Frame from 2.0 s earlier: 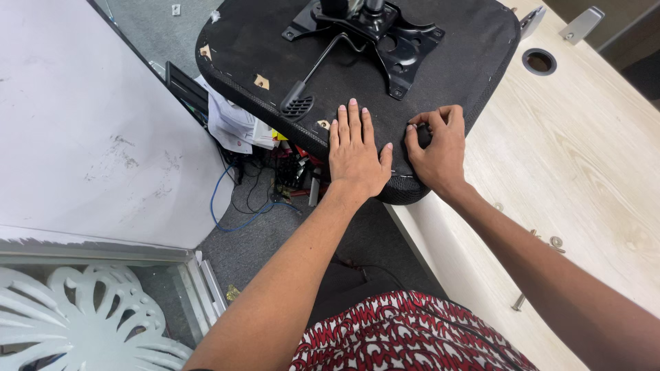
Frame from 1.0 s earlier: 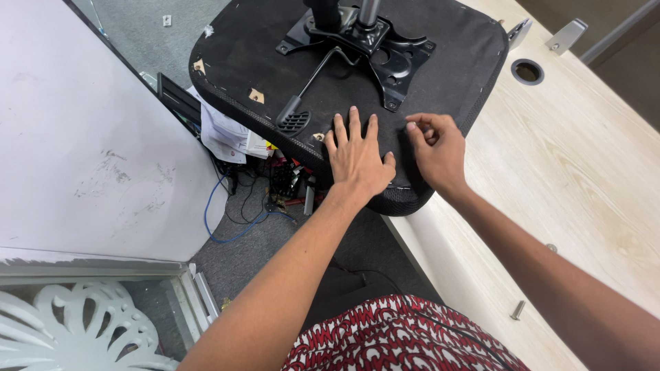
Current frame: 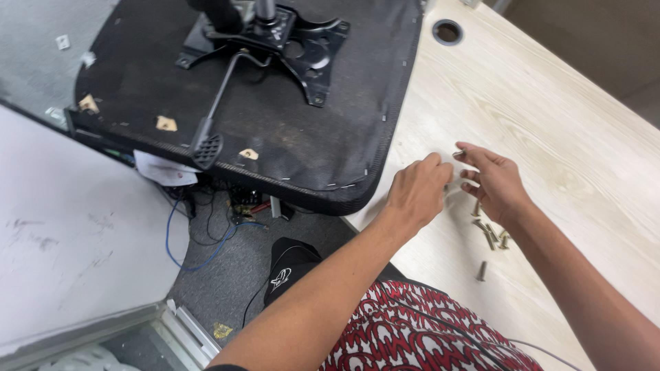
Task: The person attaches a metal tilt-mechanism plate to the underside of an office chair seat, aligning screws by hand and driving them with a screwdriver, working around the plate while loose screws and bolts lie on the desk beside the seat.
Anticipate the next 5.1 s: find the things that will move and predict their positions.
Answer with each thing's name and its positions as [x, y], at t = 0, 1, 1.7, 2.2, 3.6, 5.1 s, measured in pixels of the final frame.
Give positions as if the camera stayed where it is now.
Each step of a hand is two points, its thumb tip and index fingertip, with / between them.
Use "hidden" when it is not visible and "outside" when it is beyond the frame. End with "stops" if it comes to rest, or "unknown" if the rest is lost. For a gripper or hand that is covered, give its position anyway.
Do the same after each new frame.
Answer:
metal bolt: [458, 155] [456, 180] [459, 177] [444, 167] [439, 162] [401, 163]
small metal washer: hidden [434, 176] [430, 169] [428, 164] [433, 155] [403, 151]
left hand: [439, 184]/[442, 181] [432, 169]/[426, 172] [429, 171]/[430, 163] [433, 157]/[436, 162] [432, 145]/[418, 146] [403, 156]/[393, 133]
right hand: [468, 151]/[456, 147] [457, 181]/[448, 179] [461, 178]/[449, 173] [452, 170]/[441, 167] [444, 160]/[437, 157] [407, 149]/[404, 149]

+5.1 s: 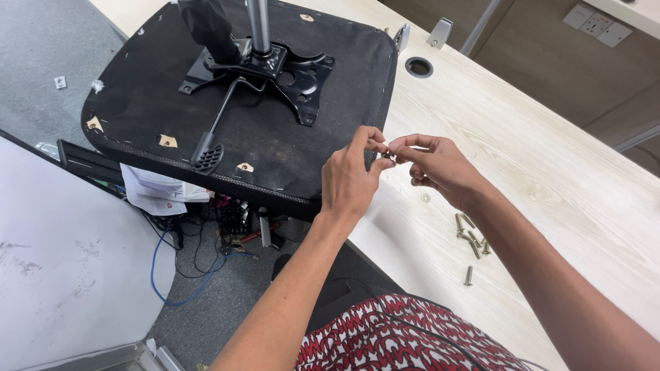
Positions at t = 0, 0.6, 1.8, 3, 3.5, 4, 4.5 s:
red and black screwdriver: [563, 253] [563, 253] [563, 253] [563, 269] [554, 216] [438, 35] [326, 2]
metal bolt: [388, 154] hidden hidden [336, 101] [336, 101] hidden hidden
left hand: [390, 158]/[380, 138] [313, 107]/[310, 102] [308, 113]/[307, 110] [473, 206]/[485, 184] [408, 146]/[410, 136] [323, 115]/[309, 93] [323, 110]/[315, 99]
right hand: [393, 152]/[391, 154] [384, 168]/[378, 166] [337, 180]/[330, 154] [518, 251]/[536, 224] [546, 186]/[559, 175] [450, 43]/outside [357, 78]/[373, 35]

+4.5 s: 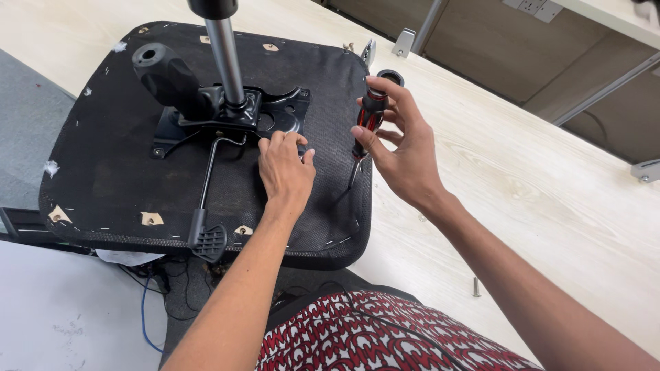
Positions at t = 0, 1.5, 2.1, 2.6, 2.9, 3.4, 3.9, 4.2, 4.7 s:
red and black screwdriver: [365, 132] [291, 90] [279, 94] [275, 94] [254, 92] [254, 94] [262, 92] [241, 89] [238, 92]
left hand: [311, 153]/[301, 143] [302, 157]/[290, 153] stops
right hand: [355, 133]/[368, 89] [316, 95]/[333, 47] [316, 98]/[336, 52] [310, 97]/[326, 51] [296, 86]/[309, 38] [286, 88]/[316, 44] [290, 89]/[319, 46] [292, 100]/[308, 55] [282, 101]/[295, 61]

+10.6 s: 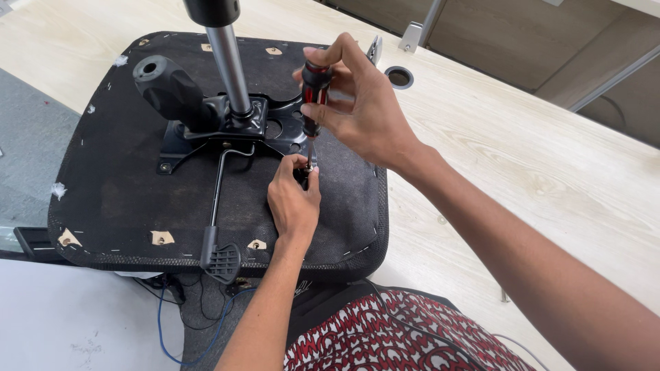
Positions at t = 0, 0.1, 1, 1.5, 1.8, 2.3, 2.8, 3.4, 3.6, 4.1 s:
red and black screwdriver: [312, 108] [311, 108] [316, 108] [323, 99] [330, 100] [338, 86] [325, 97] [294, 116] [303, 117] [311, 111]
metal bolt: [308, 169] [308, 169] [309, 169] [313, 165] [313, 167] [324, 165] hidden hidden hidden hidden
left hand: [315, 169]/[304, 163] [314, 169]/[305, 164] [313, 168]/[306, 164] [322, 164]/[308, 163] [318, 165]/[309, 161] [368, 89]/[342, 99] [349, 83]/[340, 100] [327, 120]/[325, 125] [332, 155]/[317, 158] [316, 173]/[305, 162]
right hand: [306, 110]/[316, 72] [302, 114]/[313, 71] [313, 111]/[323, 70] [301, 95]/[322, 64] [317, 86]/[325, 53] [328, 102]/[331, 61] [312, 115]/[314, 79] [282, 136]/[272, 86] [297, 134]/[282, 83] [291, 127]/[300, 74]

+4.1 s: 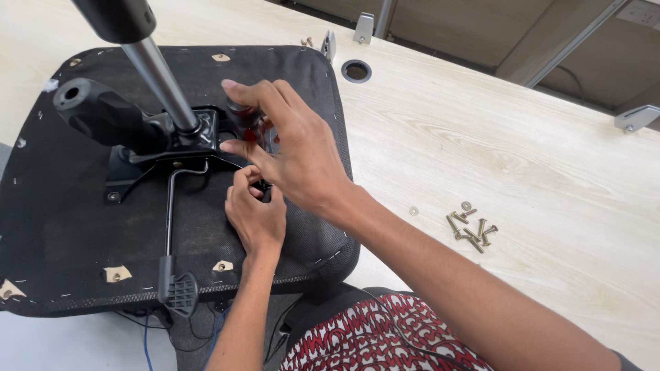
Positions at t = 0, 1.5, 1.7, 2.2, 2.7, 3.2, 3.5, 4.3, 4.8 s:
red and black screwdriver: [249, 126] [238, 121] [254, 121] [259, 113] [262, 115] [234, 123] [248, 117] stops
right hand: [229, 145]/[229, 89] [235, 133]/[222, 88] [234, 132]/[233, 87] [239, 125]/[241, 76] [236, 133]/[244, 77] [222, 136]/[203, 82] [231, 134]/[234, 87] [229, 138]/[238, 84] [228, 132]/[240, 81]

